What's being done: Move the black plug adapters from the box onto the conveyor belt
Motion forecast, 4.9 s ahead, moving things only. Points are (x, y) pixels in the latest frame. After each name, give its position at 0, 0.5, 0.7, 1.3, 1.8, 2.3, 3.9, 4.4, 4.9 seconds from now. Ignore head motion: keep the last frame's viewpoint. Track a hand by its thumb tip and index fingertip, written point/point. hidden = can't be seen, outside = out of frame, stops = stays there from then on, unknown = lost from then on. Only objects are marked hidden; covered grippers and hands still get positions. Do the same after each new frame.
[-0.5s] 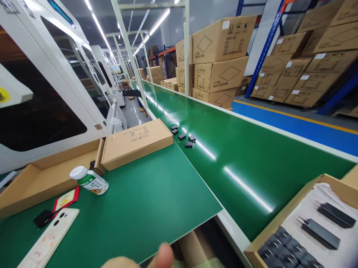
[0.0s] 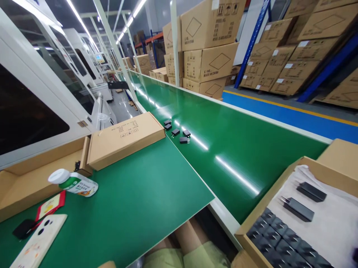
pair of black plug adapters: (185, 137) (185, 137) (185, 137) (191, 142) (197, 141) (249, 171) hidden outside outside

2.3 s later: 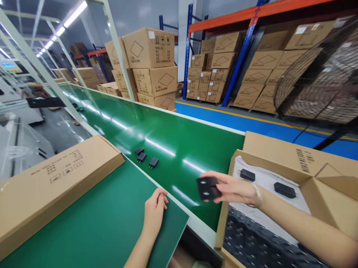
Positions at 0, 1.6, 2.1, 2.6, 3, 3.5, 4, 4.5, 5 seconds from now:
pair of black plug adapters: (209, 188) hidden (286, 236) (286, 237) hidden hidden hidden hidden hidden
three black plug adapters: (144, 157) (144, 157) (144, 157) (144, 157) (144, 157) (167, 174) (165, 168) (168, 176) (170, 177)

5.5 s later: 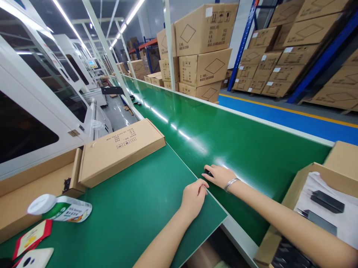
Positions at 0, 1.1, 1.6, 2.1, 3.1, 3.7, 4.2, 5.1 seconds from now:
three black plug adapters: (209, 173) outside outside outside outside outside outside (343, 254)
left hand: (202, 187)/(210, 190) (202, 188)/(208, 194) (203, 187)/(209, 193) outside outside outside/(301, 252) outside (228, 212)/(234, 201)
right hand: (202, 175)/(204, 173) (304, 229)/(294, 257) (308, 233)/outside (288, 234)/(273, 263) (285, 234)/(277, 261) (282, 240)/outside (289, 241)/outside (329, 245)/(340, 248)

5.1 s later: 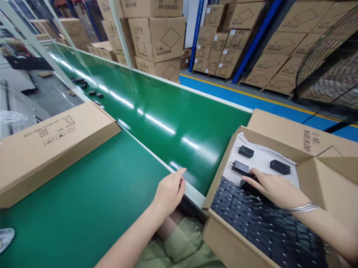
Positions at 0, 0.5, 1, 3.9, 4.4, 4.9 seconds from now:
three black plug adapters: (251, 183) (252, 190) (256, 193) hidden hidden hidden
left hand: (182, 181)/(187, 171) (182, 181)/(187, 174) (183, 182)/(189, 178) unknown
right hand: (245, 181)/(250, 180) (256, 181)/(249, 181) (287, 201)/(263, 193) unknown

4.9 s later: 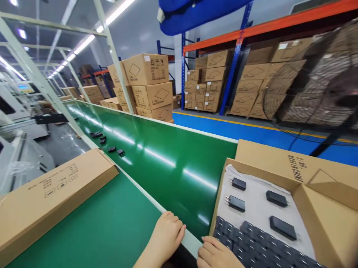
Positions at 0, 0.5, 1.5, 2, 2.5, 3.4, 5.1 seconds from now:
black plug adapter: (237, 203) (237, 203) (236, 200) (242, 222) (241, 225) hidden hidden
left hand: (183, 227)/(181, 238) (182, 222)/(180, 235) (182, 224)/(180, 237) (184, 225)/(181, 237) (184, 226)/(181, 238) (190, 230)/(185, 235) unknown

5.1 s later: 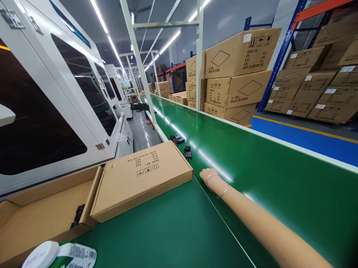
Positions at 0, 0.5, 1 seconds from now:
right hand: (197, 181)/(200, 178) (325, 261)/(299, 254) unknown

